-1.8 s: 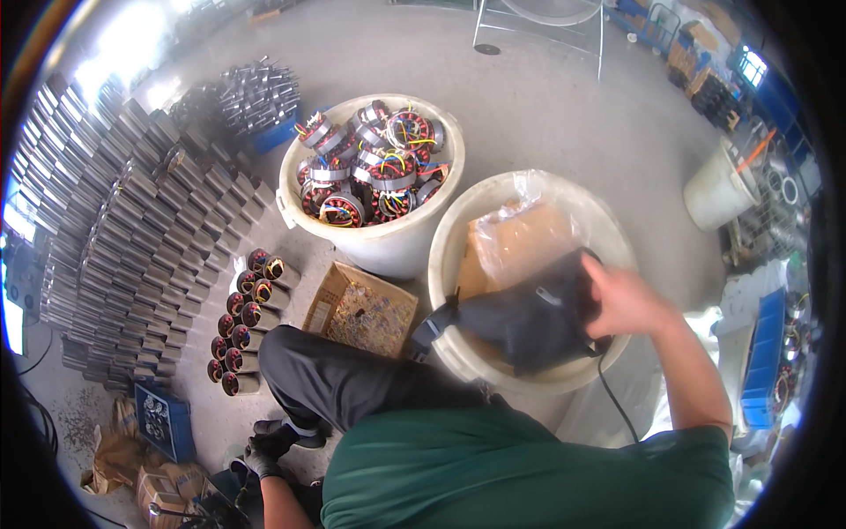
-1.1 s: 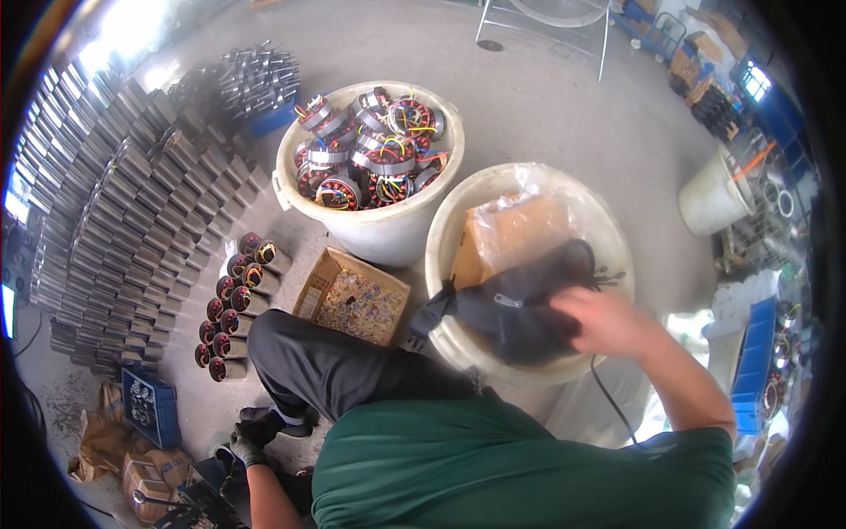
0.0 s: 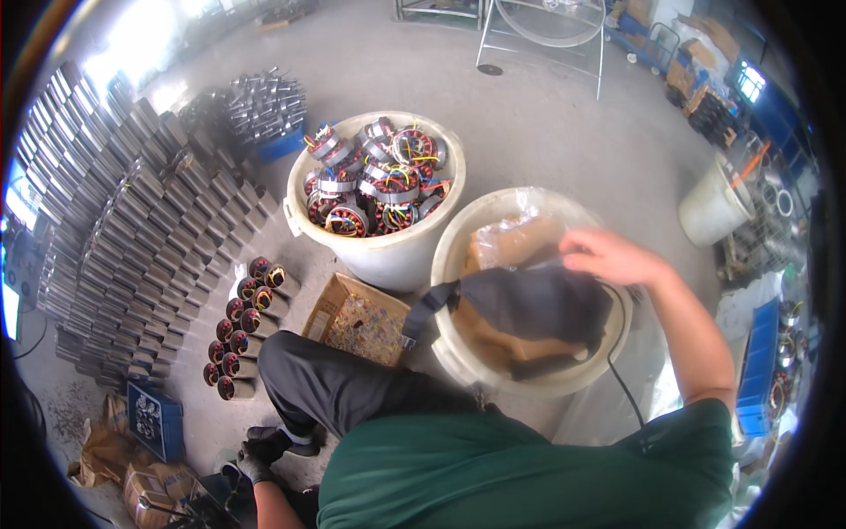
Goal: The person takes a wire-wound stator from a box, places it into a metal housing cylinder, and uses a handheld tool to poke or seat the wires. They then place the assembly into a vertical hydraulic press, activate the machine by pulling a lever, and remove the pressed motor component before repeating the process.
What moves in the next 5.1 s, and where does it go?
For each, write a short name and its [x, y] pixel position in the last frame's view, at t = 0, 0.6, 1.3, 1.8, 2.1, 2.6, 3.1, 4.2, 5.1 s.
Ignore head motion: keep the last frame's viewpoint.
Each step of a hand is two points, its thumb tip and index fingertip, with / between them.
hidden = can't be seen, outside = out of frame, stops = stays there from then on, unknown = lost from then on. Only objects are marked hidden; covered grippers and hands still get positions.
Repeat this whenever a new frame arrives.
black sling bag: [539, 304] [532, 300] [528, 305] [528, 305] [528, 305] [528, 305] [529, 315] [527, 313] [522, 309]
small dark power bank: [563, 293] [556, 262] [552, 266] [556, 270] [553, 267] [556, 281] [557, 291] hidden hidden
left hand: [240, 439]/[245, 440] [242, 442]/[247, 442] [245, 440]/[250, 443] [245, 441]/[248, 440] [243, 442]/[248, 442] [243, 440]/[246, 437] [259, 419]/[261, 418] [256, 426]/[257, 424] [256, 426]/[257, 422]
right hand: [569, 264]/[564, 254] [568, 272]/[556, 241] [569, 287]/[547, 250] [569, 283]/[546, 256] [566, 281]/[544, 255] [576, 301]/[553, 265] [570, 305]/[558, 280] [558, 266]/[547, 257] [566, 282]/[559, 264]

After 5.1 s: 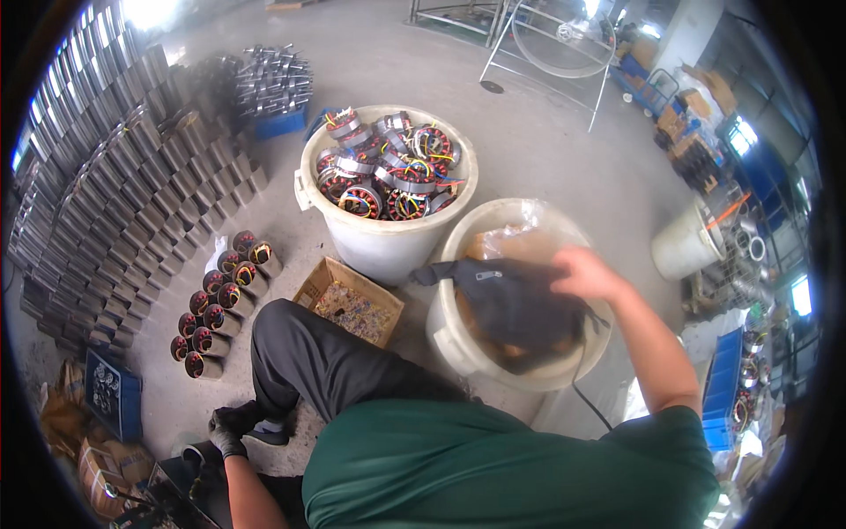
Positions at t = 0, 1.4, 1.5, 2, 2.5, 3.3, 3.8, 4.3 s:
black sling bag: [520, 307] [530, 311] [523, 304] [518, 306] [515, 307] [525, 314] [513, 317] [481, 322]
dark grey work glove: [239, 418] [245, 409] [240, 419] [330, 333] [436, 312] [439, 308] [391, 313] [214, 464]
left hand: [219, 410]/[221, 406] [219, 406]/[222, 408] [217, 412]/[219, 413] [317, 329]/[322, 313] [460, 277]/[461, 266] [460, 275]/[447, 275] [385, 284]/[388, 274] [187, 460]/[194, 454]
right hand: [559, 287]/[553, 270] [538, 284]/[543, 288] [535, 280]/[538, 284] [531, 276]/[532, 282] [530, 276]/[535, 284] [575, 298]/[580, 304] [551, 285]/[551, 276] [251, 383]/[239, 375]

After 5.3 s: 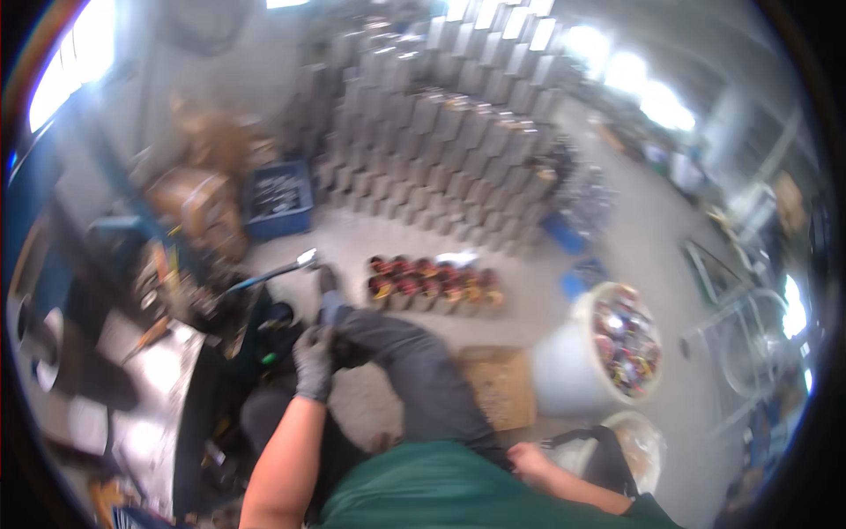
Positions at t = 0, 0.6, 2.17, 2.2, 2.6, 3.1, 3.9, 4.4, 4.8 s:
smartphone: hidden hidden [474, 376] [471, 376] [478, 374] [491, 377] [512, 357] [526, 358] [526, 415]
dark grey work glove: [348, 353] [348, 351] [334, 364] [330, 362] [342, 358] [337, 365] [333, 365] [336, 363] [341, 358]
left hand: [333, 324]/[337, 331] [329, 319]/[332, 325] [322, 337]/[323, 342] [323, 337]/[324, 342] [331, 334]/[332, 337] [327, 343]/[326, 344] [319, 341]/[320, 344] [323, 338]/[324, 342] [326, 330]/[326, 336]
right hand: [511, 458]/[507, 454] [493, 457]/[493, 455] [479, 398]/[491, 367] [479, 399]/[491, 368] [490, 398]/[496, 364] [502, 401]/[498, 379] [523, 379]/[504, 351] [551, 358]/[512, 350] [541, 426]/[534, 418]

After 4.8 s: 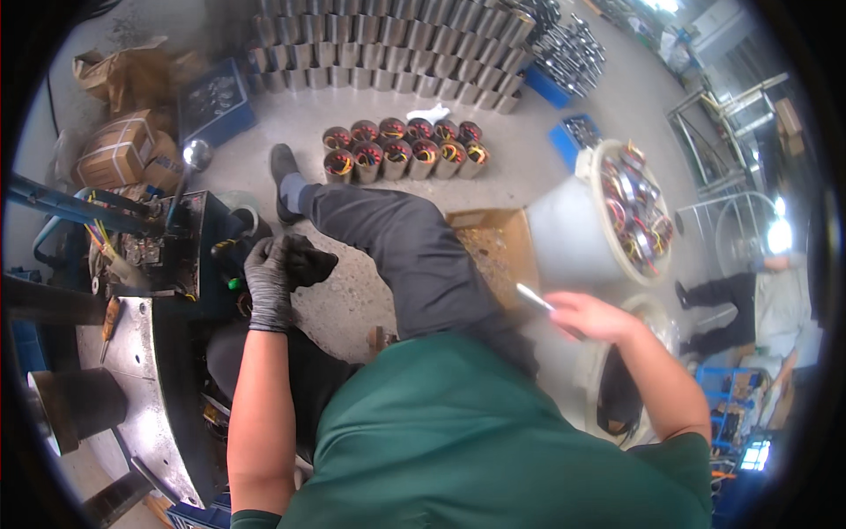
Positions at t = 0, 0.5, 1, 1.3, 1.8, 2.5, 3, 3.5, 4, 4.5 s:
smartphone: [537, 300] [542, 359] hidden hidden hidden hidden hidden hidden hidden hidden
dark grey work glove: [309, 263] [318, 264] [317, 266] [318, 266] [307, 267] [301, 261] [300, 257] [311, 245] [320, 256] [317, 263]
left hand: [284, 235]/[287, 241] [290, 232]/[295, 238] [285, 233]/[291, 240] [284, 235]/[294, 240] [281, 236]/[292, 242] [274, 240]/[290, 240] [241, 242]/[251, 236] [282, 229]/[290, 228] [313, 241]/[309, 229] [309, 235]/[314, 235]
right hand: [556, 315]/[546, 303] [561, 383]/[546, 349] [521, 347]/[532, 324] [533, 339]/[529, 326] [528, 351]/[521, 334] [527, 326]/[526, 322] [315, 254]/[317, 235] [337, 228]/[329, 215] [322, 228]/[326, 231] [317, 237]/[321, 251]

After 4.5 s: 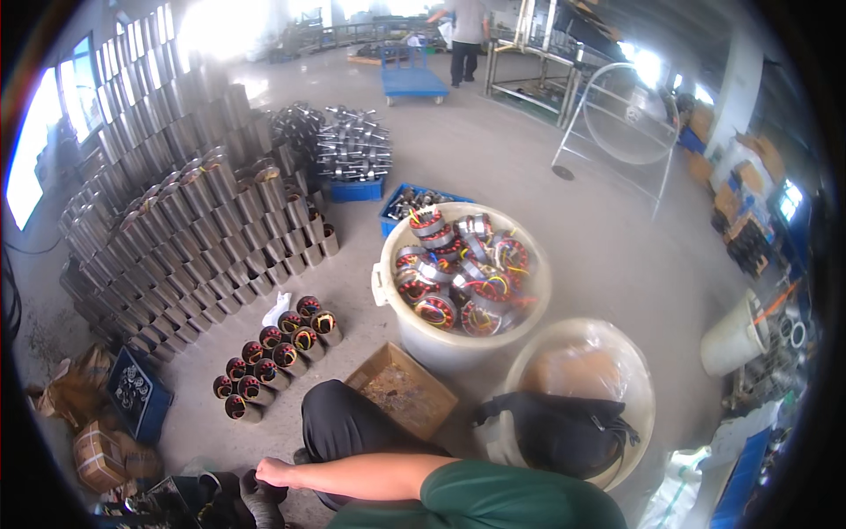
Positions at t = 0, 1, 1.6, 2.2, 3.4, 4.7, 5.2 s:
dark grey work glove: [271, 489] [259, 476] [261, 494] [279, 488] [271, 490] [257, 496] [263, 506]
left hand: [252, 473]/[257, 469] [272, 489]/[269, 485] [264, 472]/[263, 465] [261, 481]/[270, 473] [262, 504]/[270, 499] [262, 510]/[254, 481] outside/[277, 502]
right hand: [255, 474]/[266, 481] [262, 494]/[256, 477] [262, 503]/[266, 494] [260, 475]/[263, 476] [257, 468]/[268, 476] [252, 483]/[254, 475] [255, 499]/[258, 488]

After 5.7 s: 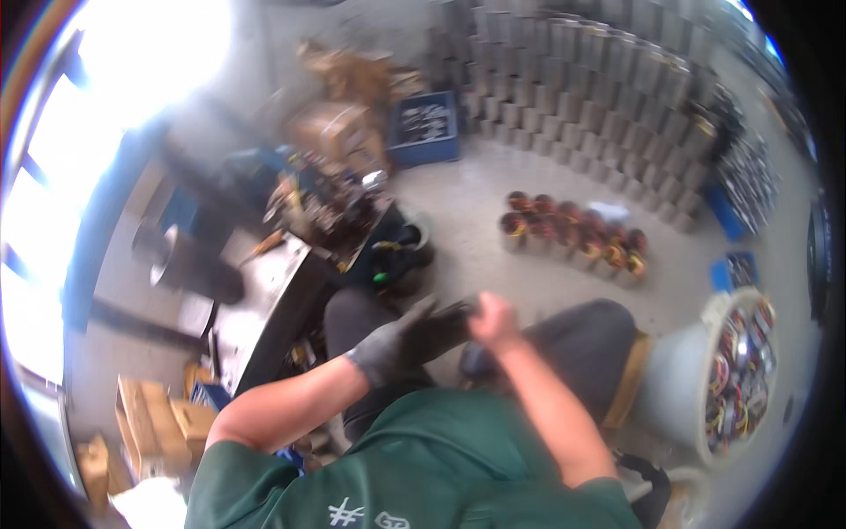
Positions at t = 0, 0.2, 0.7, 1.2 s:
dark grey work glove: [447, 327] [462, 314] [478, 309] [545, 280]
left hand: [430, 305]/[466, 308] [441, 313]/[466, 301] [474, 325]/[484, 314] [394, 348]/[418, 328]
right hand: [468, 316]/[480, 306] [471, 304]/[468, 304] [489, 290]/[486, 292] [558, 248]/[566, 244]

